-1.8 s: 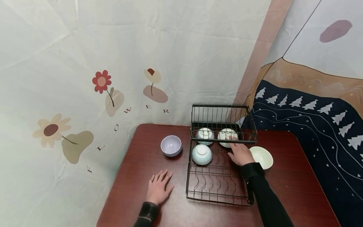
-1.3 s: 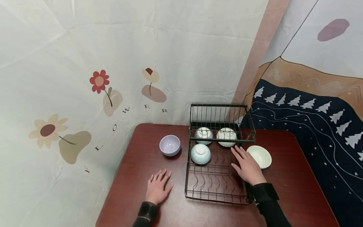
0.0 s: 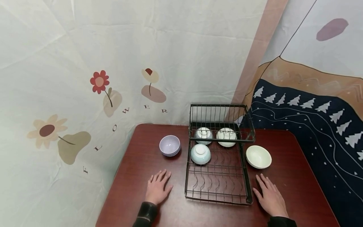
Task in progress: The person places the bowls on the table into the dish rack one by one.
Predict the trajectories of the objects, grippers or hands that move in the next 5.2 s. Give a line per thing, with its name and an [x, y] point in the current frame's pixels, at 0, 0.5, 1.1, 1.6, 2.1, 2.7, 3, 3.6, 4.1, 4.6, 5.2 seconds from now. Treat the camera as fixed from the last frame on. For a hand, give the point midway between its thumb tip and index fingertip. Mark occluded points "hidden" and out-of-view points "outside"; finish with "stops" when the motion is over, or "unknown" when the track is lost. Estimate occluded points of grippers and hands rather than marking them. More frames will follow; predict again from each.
cream ceramic bowl: [259, 157] [259, 157] [258, 157] [258, 157] [262, 157] [268, 157] [264, 157] [250, 160] [235, 160] [234, 159] [233, 158]
right hand: [258, 185] [279, 168] [270, 157] [272, 161] [276, 161] [277, 162] [276, 161] [261, 159] [245, 157] [243, 155] [242, 155]

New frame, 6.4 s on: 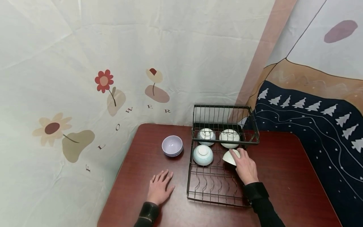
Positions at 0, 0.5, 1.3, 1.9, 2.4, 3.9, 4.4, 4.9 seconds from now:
cream ceramic bowl: [233, 158] [231, 160] [230, 162] [231, 163] [231, 165] [231, 157] stops
right hand: [237, 158] [236, 160] [232, 167] [233, 166] [231, 169] [231, 160] [231, 159] [239, 157]

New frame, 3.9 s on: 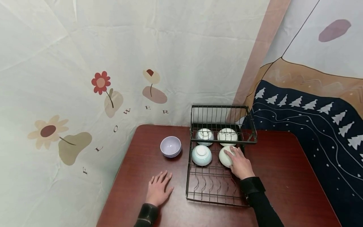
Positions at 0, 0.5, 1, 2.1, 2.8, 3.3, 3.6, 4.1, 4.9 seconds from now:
left hand: [173, 182] [173, 182] [173, 182] [173, 182] [172, 180] [160, 153] [163, 149] [163, 150] [163, 155]
right hand: [230, 159] [229, 159] [237, 156] [258, 182] stops

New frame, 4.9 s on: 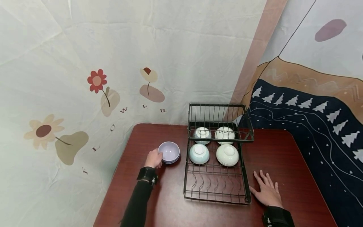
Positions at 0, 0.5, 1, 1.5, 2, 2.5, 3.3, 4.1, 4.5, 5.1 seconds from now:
lavender bowl: [168, 152] [168, 149] [161, 147] [162, 153] [174, 156] [185, 163] [195, 167] [199, 171] [198, 173] [199, 175]
left hand: [161, 155] [160, 150] [155, 150] [157, 156] [167, 158] [180, 163] [194, 167] [199, 169] [200, 176] [200, 181]

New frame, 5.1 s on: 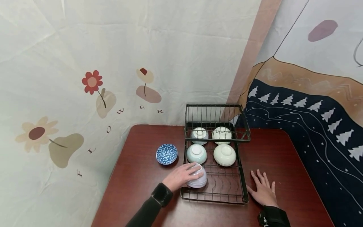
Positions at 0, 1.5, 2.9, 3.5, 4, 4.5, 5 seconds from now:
left hand: [197, 181] [195, 182] [198, 179] [184, 171] [166, 152] [160, 148] [161, 156]

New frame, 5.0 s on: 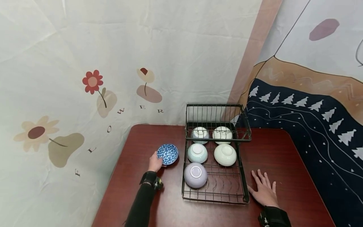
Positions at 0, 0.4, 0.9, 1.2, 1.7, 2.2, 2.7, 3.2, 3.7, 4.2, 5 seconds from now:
blue and white patterned bowl: [167, 154] [167, 154] [166, 152] [172, 159] [199, 169] [208, 172] [210, 171] [213, 175] [215, 175] [223, 175] [231, 176]
left hand: [161, 156] [161, 155] [159, 154] [165, 157] [191, 164] [200, 166] [201, 164] [205, 170] [210, 170] [186, 162] [171, 181]

